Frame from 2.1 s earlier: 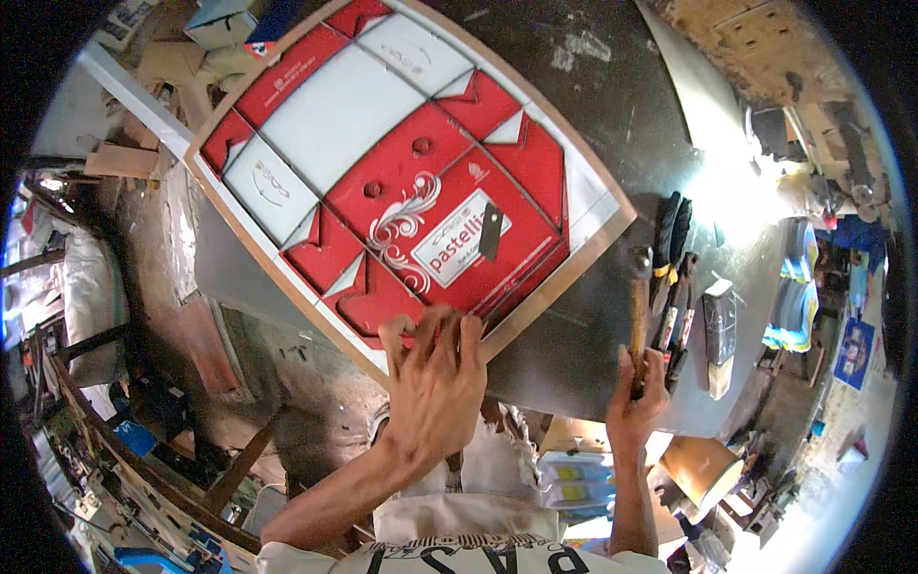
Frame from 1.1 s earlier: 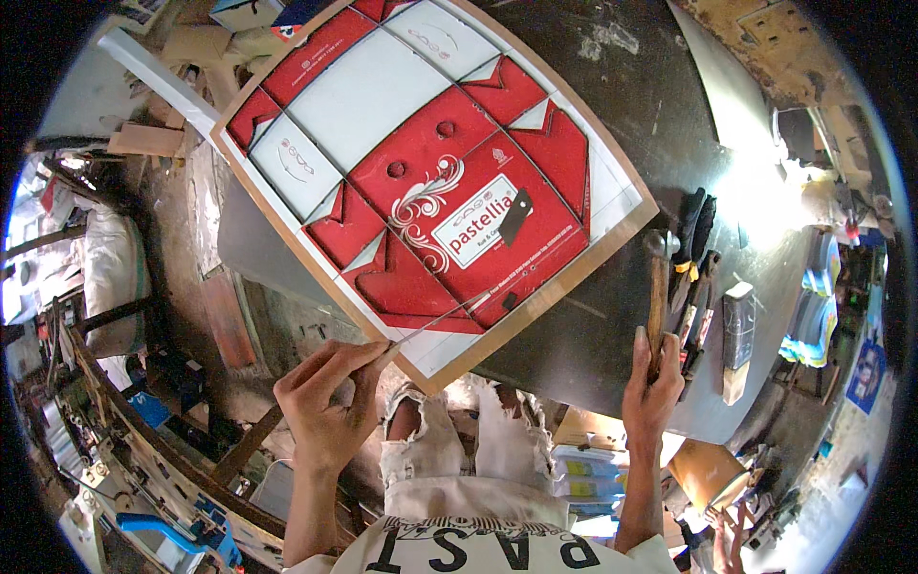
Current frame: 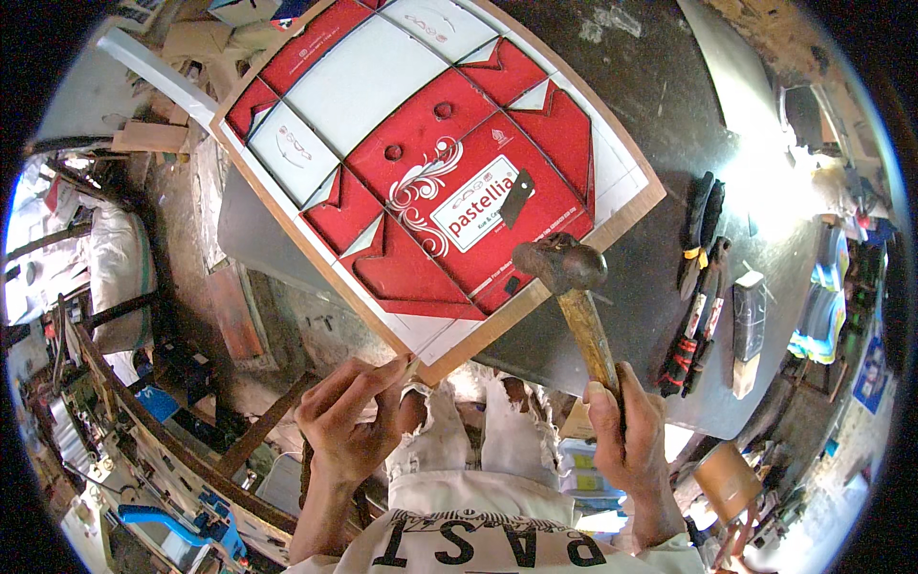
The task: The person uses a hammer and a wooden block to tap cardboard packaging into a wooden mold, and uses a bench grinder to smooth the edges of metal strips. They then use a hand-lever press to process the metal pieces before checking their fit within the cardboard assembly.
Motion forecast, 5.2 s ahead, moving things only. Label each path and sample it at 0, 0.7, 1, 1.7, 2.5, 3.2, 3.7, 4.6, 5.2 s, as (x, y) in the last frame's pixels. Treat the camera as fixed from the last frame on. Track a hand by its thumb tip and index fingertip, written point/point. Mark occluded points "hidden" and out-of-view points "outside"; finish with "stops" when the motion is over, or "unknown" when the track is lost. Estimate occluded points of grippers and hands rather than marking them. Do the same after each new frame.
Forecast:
hammer with wooden handle: (581, 309) (616, 335) (596, 349) (685, 250) (668, 281) (622, 264) (602, 285) (589, 345) (686, 270)
long dark metal strip: (466, 311) (477, 310) (473, 311) (512, 267) (524, 263) (532, 257) (526, 261) (528, 269) (528, 269)
left hand: (389, 379)/(401, 353) (397, 387)/(413, 359) (392, 387)/(407, 366) (436, 303)/(434, 295) (457, 314)/(466, 304) (467, 315)/(481, 299) (472, 314)/(482, 298) (420, 362)/(393, 349) (393, 355)/(393, 350)
right hand: (585, 398)/(600, 381) (603, 423)/(610, 393) (584, 428)/(605, 394) (677, 299)/(689, 300) (751, 335)/(773, 334) (649, 357)/(664, 311) (625, 366)/(641, 321) (590, 422)/(606, 376) (669, 351)/(692, 322)

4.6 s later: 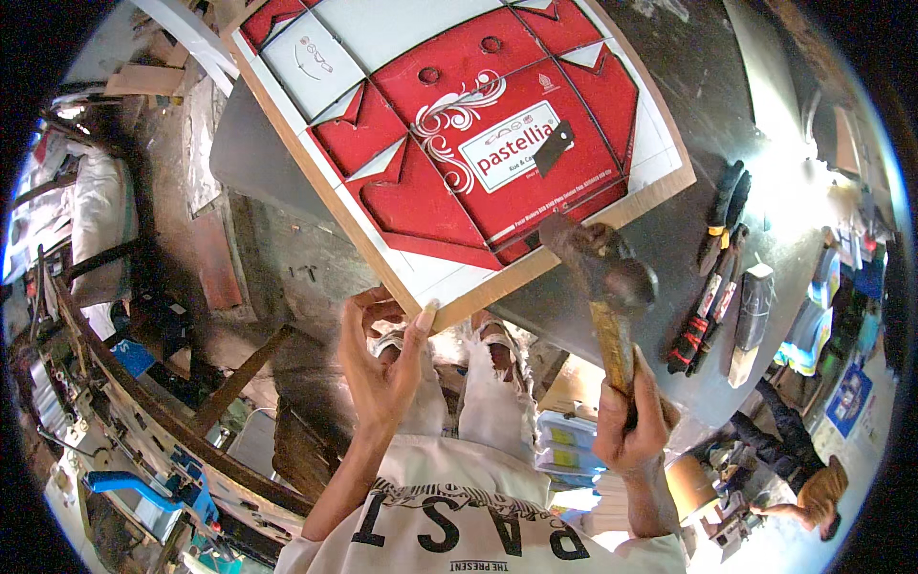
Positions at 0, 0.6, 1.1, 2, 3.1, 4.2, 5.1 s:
wooden die board with red and white packaging print: (466, 108) (454, 89) (463, 75) (449, 90) stops
hammer with wooden handle: (608, 309) (708, 246) (690, 244) hidden (707, 239) (523, 311) (606, 295)
long dark metal strip: (556, 218) (556, 218) (528, 169) (465, 80) stops
small plain metal piece: hidden hidden hidden hidden (370, 226) (288, 306) (453, 238)
left hand: (425, 310)/(395, 294) (393, 301)/(392, 297) (398, 293)/(372, 260) (248, 478)/(245, 483) (359, 252)/(354, 228) (286, 328)/(260, 318) (423, 257)/(439, 232)
right hand: (610, 389)/(630, 341) (687, 325)/(712, 298) (489, 248)/(481, 226) (467, 56)/(456, 5) (694, 272)/(710, 251) (550, 370)/(565, 318) (621, 379)/(633, 327)

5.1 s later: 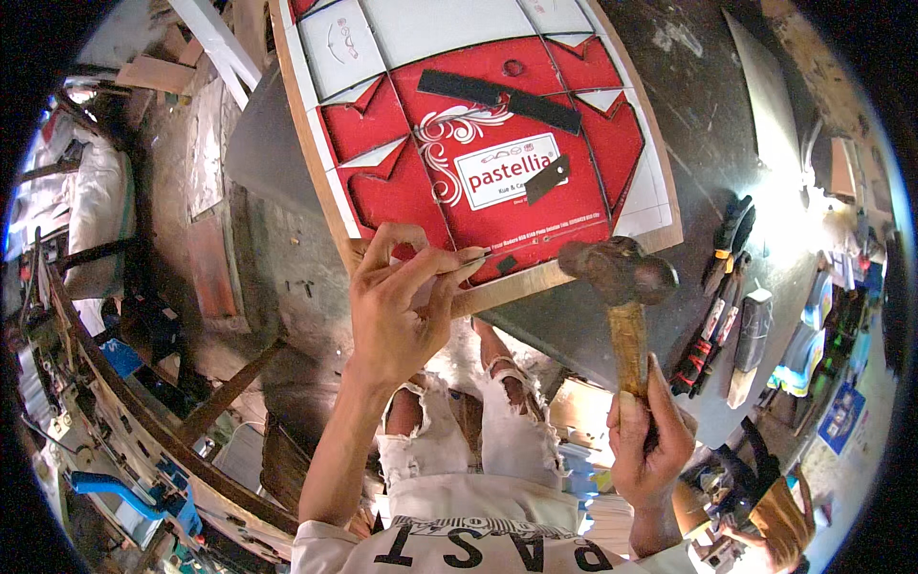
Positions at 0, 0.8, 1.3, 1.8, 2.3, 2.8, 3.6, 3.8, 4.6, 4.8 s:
wooden die board with red and white packaging print: (480, 122) (480, 122) (480, 122) (480, 122) (480, 122) (480, 122) (480, 122) (480, 122) (392, 137) (396, 140)
hammer with wooden handle: (625, 319) (537, 335) (750, 224) (742, 265) stops
pale block wrapped in black tape: (750, 344) (750, 344) (750, 344) (746, 335) (697, 355) (691, 315) (612, 315) (544, 290) (668, 347) (698, 313)
long dark metal strip: (499, 99) (499, 99) (499, 99) (515, 125) (542, 234) (563, 233) (530, 245) (234, 313) stops
left hand: (442, 277)/(462, 253) (445, 280)/(468, 260) (677, 257)/(697, 247) (384, 153)/(408, 123) (432, 275)/(462, 249) (453, 281)/(481, 256) (454, 307)/(471, 275) (328, 333)/(310, 303) (209, 235)/(227, 227) (214, 223)/(236, 219)
right hand: (634, 399)/(645, 350) (571, 426)/(591, 369) (721, 281)/(742, 246) (738, 370)/(764, 331) (687, 382)/(678, 357) (644, 345)/(712, 331) (566, 389)/(654, 315) (539, 365)/(588, 275) (652, 414)/(699, 370) (725, 343)/(765, 322)

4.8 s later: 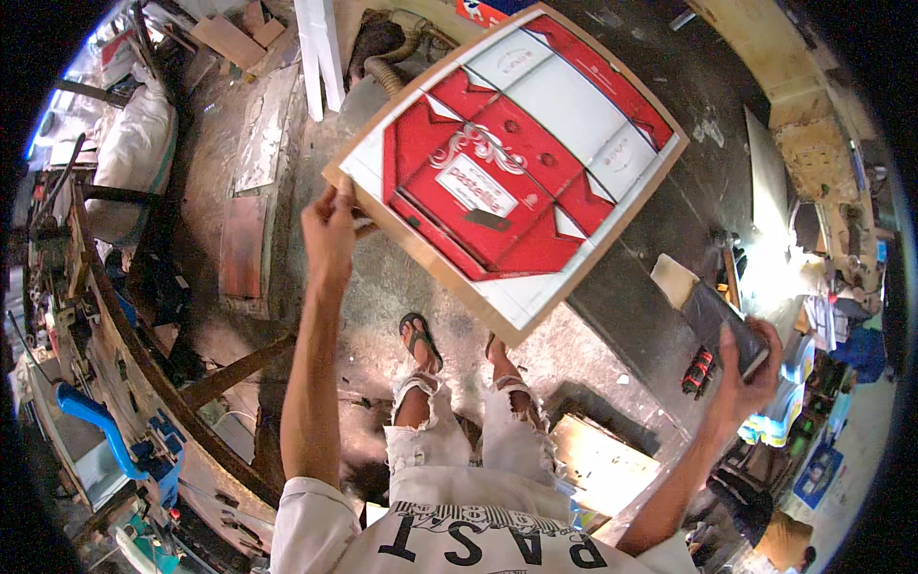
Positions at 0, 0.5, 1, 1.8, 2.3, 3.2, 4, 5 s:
wooden die board with red and white packaging print: (514, 165) (547, 175) (535, 170) (541, 166) stops
pale block wrapped in black tape: (710, 316) (734, 316) (533, 253) (594, 280) (514, 218) (629, 267) (570, 235) (702, 288)
left hand: (348, 177)/(360, 183) (394, 169)/(407, 167) (395, 185)/(398, 179) (395, 170)/(393, 174) (406, 188)/(405, 190) (409, 187)/(404, 193) (397, 223)/(437, 213) (451, 283)/(490, 266)
right hand: (729, 333)/(755, 321) (816, 436)/(832, 310) (588, 292)/(584, 195) (580, 290)/(580, 231) (544, 285)/(524, 214) (604, 254)/(560, 202) (563, 239)/(557, 168) (709, 353)/(710, 264)

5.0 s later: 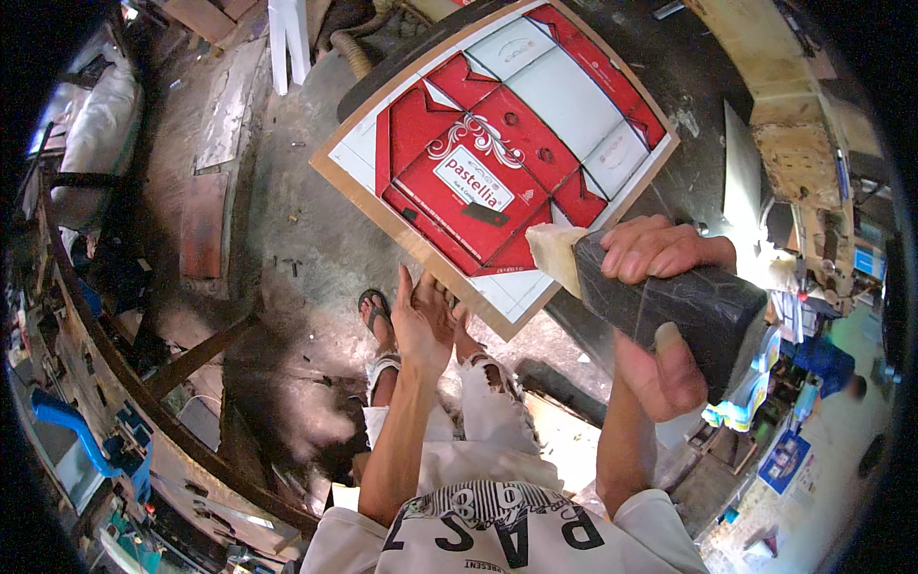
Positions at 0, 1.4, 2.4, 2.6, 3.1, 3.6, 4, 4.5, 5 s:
wooden die board with red and white packaging print: (502, 151) (529, 149) (523, 156) (511, 161) (492, 183) (553, 185) (553, 185) (509, 189) (550, 180)
hammer with wooden handle: (644, 322) (644, 322) (644, 322) (644, 322) (702, 257) (734, 221) stops
pale block wrapped in black tape: (653, 294) (780, 281) (694, 252) (759, 319) (711, 346) stops
pincers with black and yellow handles: hidden hidden hidden (696, 265) (696, 265) (696, 265) (721, 258) (700, 231) (713, 244)
left hand: (400, 268)/(440, 250) (445, 286)/(419, 262) (445, 282)/(420, 253) (435, 287)/(405, 254) (493, 358)/(476, 339) (610, 293)/(623, 244) (581, 318)/(613, 257) (479, 317)/(406, 227) (573, 279)/(567, 214)
right hand: (655, 365)/(664, 270) (747, 291)/(755, 215) (701, 274)/(709, 236) (768, 311)/(767, 296) (689, 333)/(696, 320) (689, 272)/(704, 272) (709, 256)/(711, 252) (718, 237)/(709, 186) (715, 227)/(713, 208)

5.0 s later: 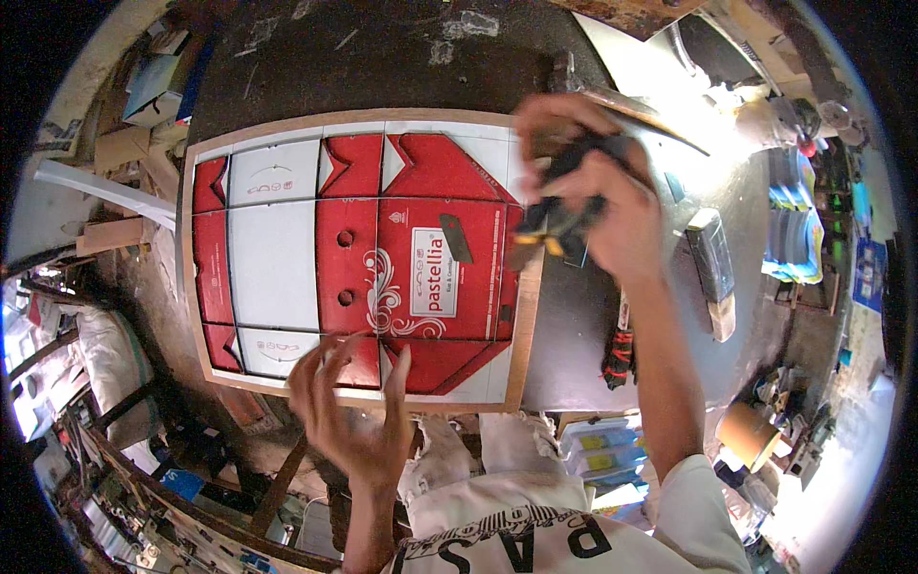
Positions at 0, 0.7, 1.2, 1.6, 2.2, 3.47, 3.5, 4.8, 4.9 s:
small metal piece with a round mark: (456, 238) (416, 273) hidden hidden hidden (125, 490) (125, 491) (122, 519) (122, 517)
pincers with black and yellow handles: (562, 208) (646, 209) (646, 209) hidden hidden hidden hidden hidden hidden
rusty metal press lever: hidden hidden hidden hidden hidden (88, 470) (88, 469) (87, 515) (88, 519)
left hand: (410, 371)/(340, 334) (419, 299)/(414, 280) (435, 372)/(440, 349) (224, 381)/(174, 343) (219, 504)/(207, 500) (141, 488)/(139, 494) (141, 488)/(138, 493) (134, 512)/(131, 512) (133, 512)/(130, 511)
right hand: (559, 168)/(538, 140) (508, 329)/(500, 302) (561, 302)/(563, 288) (346, 410)/(339, 393) unknown

